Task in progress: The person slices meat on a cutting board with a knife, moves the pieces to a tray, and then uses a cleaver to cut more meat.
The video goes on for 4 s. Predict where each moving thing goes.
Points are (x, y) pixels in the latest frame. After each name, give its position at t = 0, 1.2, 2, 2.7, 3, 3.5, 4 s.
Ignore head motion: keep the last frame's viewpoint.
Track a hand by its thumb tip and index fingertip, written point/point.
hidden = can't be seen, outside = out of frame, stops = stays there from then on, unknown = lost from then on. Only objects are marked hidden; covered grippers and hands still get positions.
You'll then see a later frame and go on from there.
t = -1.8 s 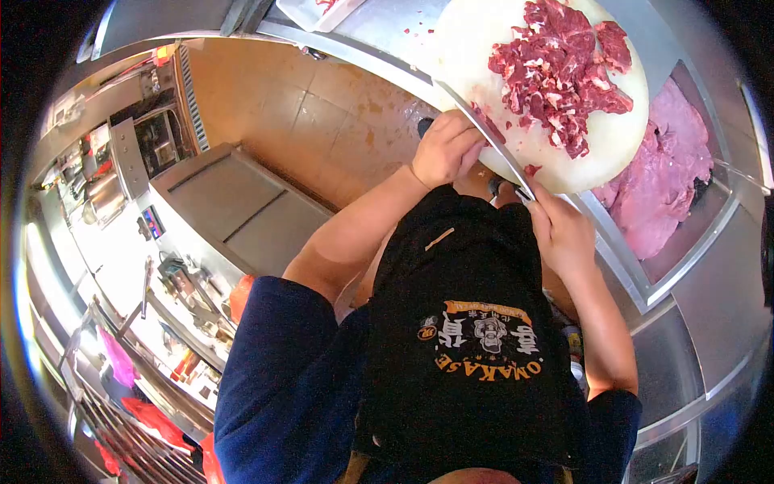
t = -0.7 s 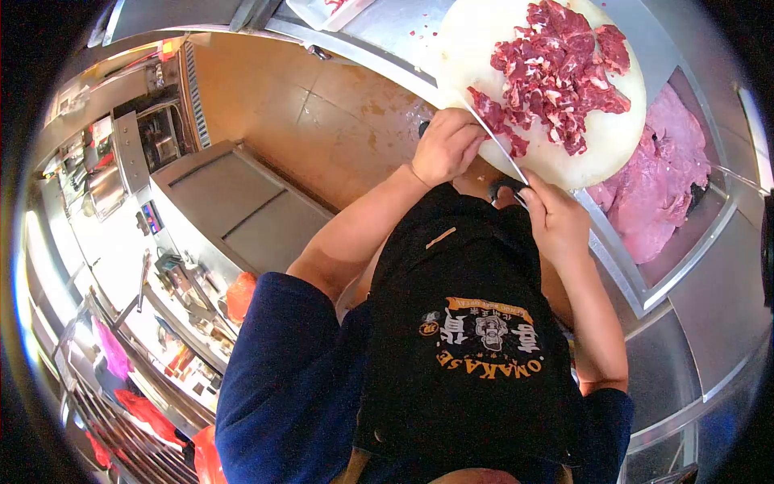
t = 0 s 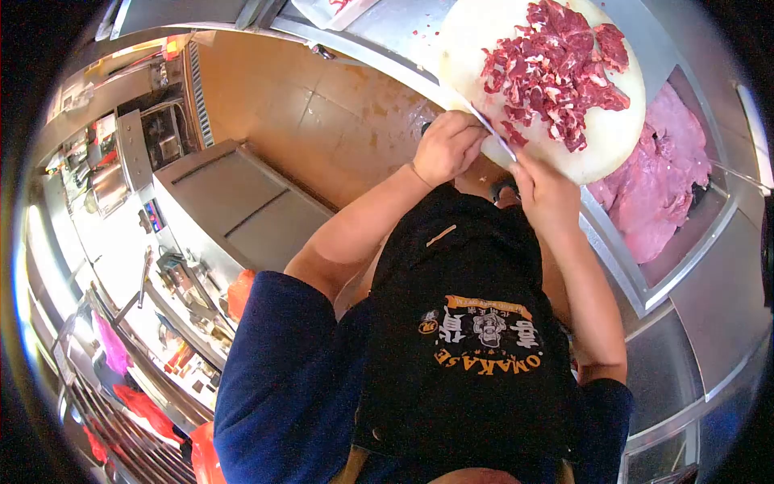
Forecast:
steel cleaver with black handle: (486, 125) (602, 151) (529, 150) (323, 26) (306, 9) (361, 39) (320, 37)
pile of sliced red meat: (543, 85) (551, 101) (525, 81) outside outside stops
left hand: (482, 140)/(486, 132) (557, 77)/(546, 35) (537, 107)/(534, 61) outside outside outside outside
right hand: (514, 165)/(515, 147) (603, 199)/(585, 207) (490, 193)/(479, 190) (333, 63)/(345, 62) (320, 37)/(329, 46) (376, 87)/(384, 75) (339, 82)/(356, 60)

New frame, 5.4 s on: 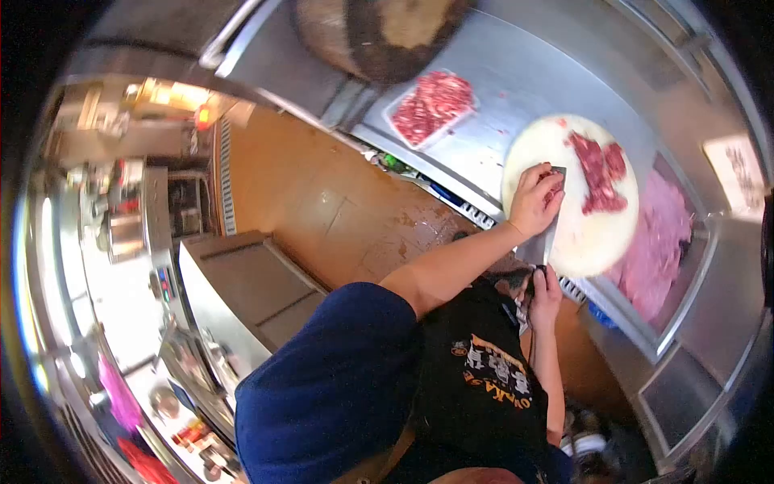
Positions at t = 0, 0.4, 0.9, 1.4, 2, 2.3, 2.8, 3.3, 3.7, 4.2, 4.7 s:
steel cleaver with black handle: (541, 240) (492, 169) (568, 271) (583, 272) (575, 249) (579, 244) (573, 247) (573, 249) (567, 239) (551, 245) (550, 223)
small chunk of red meat: (616, 161) (616, 161) (616, 161) (624, 171) (558, 187) (548, 205) (536, 211) (533, 214) (544, 219) (552, 212) (554, 205)
left hand: (558, 196)/(557, 179) (425, 107)/(422, 102) (532, 139)/(529, 132) (631, 177)/(625, 161) (557, 187)/(554, 173) (544, 220)/(548, 210) (520, 233)/(529, 214) (527, 209)/(536, 202) (532, 222)/(533, 213) (539, 227)/(548, 219) (537, 229)/(541, 224)
right hand: (535, 271)/(531, 262) (502, 229)/(501, 213) (561, 323)/(562, 310) (582, 320)/(580, 306) (584, 299)/(581, 282) (578, 295)/(577, 282) (565, 298)/(569, 284) (560, 301)/(568, 286) (558, 296)/(566, 277) (553, 300)/(561, 284) (553, 273)/(559, 256)

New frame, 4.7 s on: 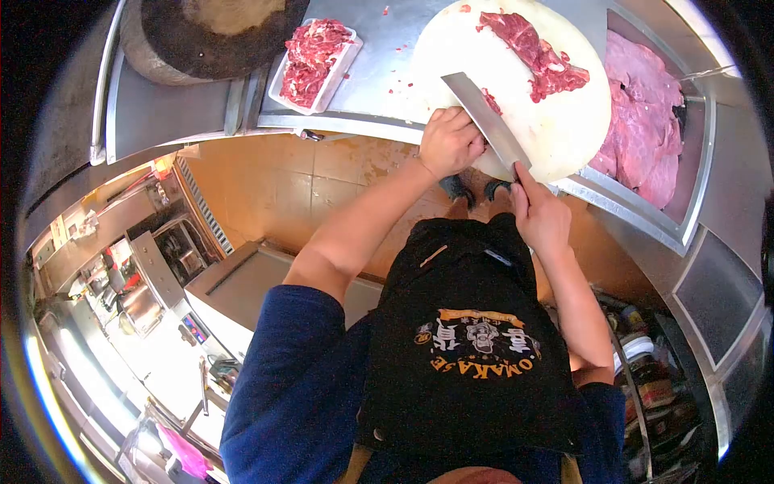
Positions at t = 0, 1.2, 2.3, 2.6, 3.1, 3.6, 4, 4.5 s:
steel cleaver with black handle: (490, 127) (481, 59) (481, 131) (475, 121) (482, 122) (480, 78) (484, 134) (478, 120)
small chunk of red meat: (490, 104) (486, 122) (485, 113) (485, 109) (479, 120) (483, 121) (481, 113) (485, 134)
right hand: (516, 187)/(517, 163) (488, 74)/(488, 61) (518, 197)/(517, 173) (510, 182)/(510, 160) (520, 177)/(520, 152) (489, 100)/(489, 85) (525, 195)/(523, 174) (519, 165)/(516, 145)

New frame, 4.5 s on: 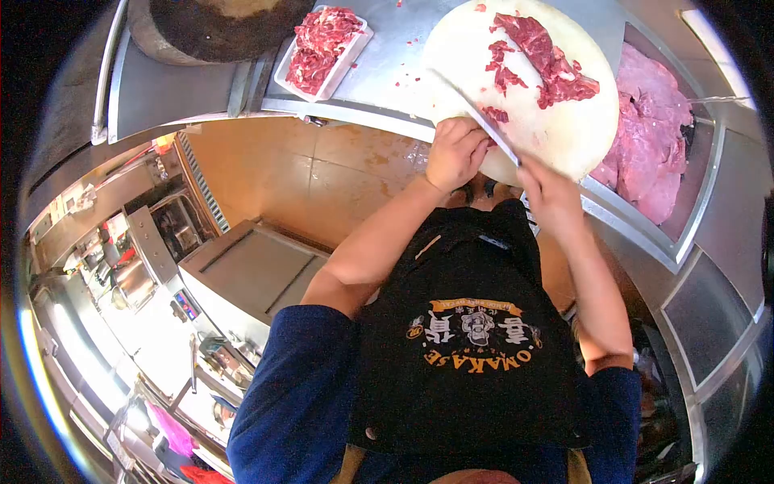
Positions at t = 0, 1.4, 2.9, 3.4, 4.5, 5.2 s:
steel cleaver with black handle: (483, 122) (482, 140) (465, 121) (474, 133) (462, 130) (468, 144)
left hand: (482, 145)/(488, 133) (483, 149)/(487, 136) (482, 149)/(487, 136) (481, 150)/(484, 139) (475, 154)/(479, 142) (472, 155)/(476, 144)
right hand: (519, 172)/(518, 151) (528, 194)/(527, 172) (510, 169)/(507, 150) (518, 184)/(515, 164) (507, 181)/(504, 164) (517, 200)/(516, 178)

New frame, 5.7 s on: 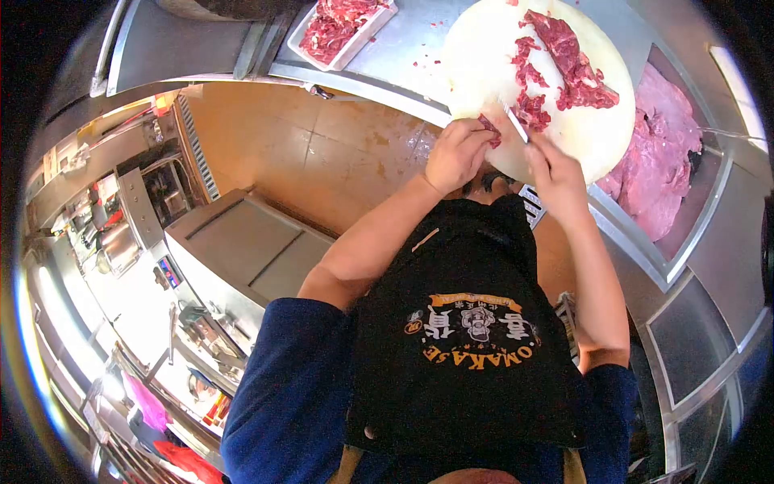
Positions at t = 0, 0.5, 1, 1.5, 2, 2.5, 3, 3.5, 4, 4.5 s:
steel cleaver with black handle: (510, 116) (505, 107) (497, 117) (484, 77) (467, 95) (578, 160) (514, 163) (419, 74) (561, 188) (536, 158)
small chunk of red meat: (489, 131) (489, 133) (490, 129) (489, 132) (490, 131) (523, 113) (525, 119) (329, 23) hidden hidden
long strip of red meat: (571, 62) (571, 62) (571, 62) (571, 62) (571, 62) (571, 62) (571, 62) (571, 62) (577, 76) (582, 32)
left hand: (484, 148)/(490, 135) (483, 148)/(490, 138) (484, 149)/(488, 139) (483, 150)/(487, 141) (483, 150)/(489, 143) (521, 50)/(524, 37) (533, 132)/(533, 93) (346, 23)/(344, 14) (550, 52)/(588, 53) (580, 31)/(569, 29)
right hand: (524, 151)/(523, 135) (519, 138)/(518, 124) (516, 150)/(514, 133) (512, 126)/(511, 113) (509, 144)/(506, 129) (580, 212)/(560, 216) (517, 203)/(504, 203) (457, 153)/(446, 144) (578, 250)/(571, 239) (560, 228)/(556, 208)

